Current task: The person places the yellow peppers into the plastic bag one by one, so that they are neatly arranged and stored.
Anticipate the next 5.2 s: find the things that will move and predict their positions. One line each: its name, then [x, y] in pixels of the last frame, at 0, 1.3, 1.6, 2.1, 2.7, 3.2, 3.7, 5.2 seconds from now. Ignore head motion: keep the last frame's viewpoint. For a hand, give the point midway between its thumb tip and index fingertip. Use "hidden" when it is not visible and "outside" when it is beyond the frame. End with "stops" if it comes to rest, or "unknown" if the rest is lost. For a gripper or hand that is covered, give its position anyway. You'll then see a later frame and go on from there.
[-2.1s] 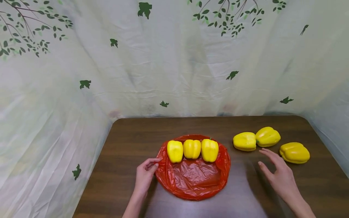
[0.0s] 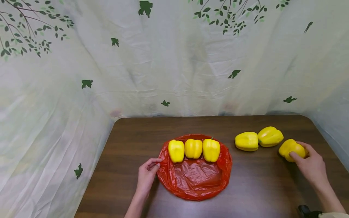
yellow bell pepper: [292, 150] [288, 151] [286, 153] [281, 157] [262, 155] [244, 155] [232, 156] [193, 167]
right hand: [289, 147] [287, 146] [283, 149] [278, 154] [258, 150] [240, 150] [227, 152] [189, 166]

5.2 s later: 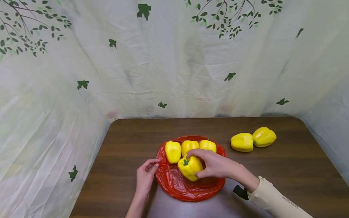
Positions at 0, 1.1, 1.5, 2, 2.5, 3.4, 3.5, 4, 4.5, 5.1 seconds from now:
yellow bell pepper: [190, 168] [176, 176] [176, 176] [176, 175] [174, 178] stops
right hand: [186, 167] [172, 175] [169, 174] [169, 171] [170, 172] [189, 161] [193, 160] [219, 153] [239, 144] [259, 137]

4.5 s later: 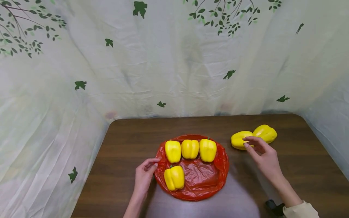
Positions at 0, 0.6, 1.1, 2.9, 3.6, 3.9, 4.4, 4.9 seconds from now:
yellow bell pepper: [265, 134] [265, 134] [265, 134] [264, 134] [266, 133] [258, 139] [243, 152] [226, 159]
right hand: [239, 143] [260, 135] [265, 129] [262, 131] [265, 130] [257, 137] [241, 148] [223, 156]

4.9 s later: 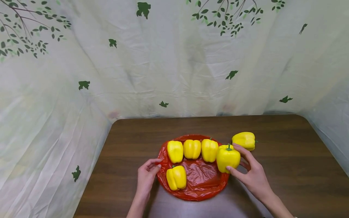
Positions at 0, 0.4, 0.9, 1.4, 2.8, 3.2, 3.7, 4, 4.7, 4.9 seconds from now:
yellow bell pepper: [228, 159] [216, 164] [203, 173] [200, 175] [194, 174] stops
right hand: [225, 156] [212, 162] [200, 168] [195, 170] [189, 169] [194, 168] [216, 162] [226, 157] [245, 138] [246, 136]

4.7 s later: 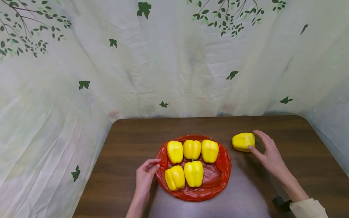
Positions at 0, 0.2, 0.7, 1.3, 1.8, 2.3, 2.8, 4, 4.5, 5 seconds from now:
yellow bell pepper: [244, 142] [244, 142] [243, 142] [243, 143] [243, 144] [244, 145] [237, 147] [215, 168] [214, 173] [213, 175]
right hand: [245, 139] [246, 136] [244, 137] [244, 139] [243, 140] [245, 142] [236, 145] [209, 165] [208, 170] [207, 171]

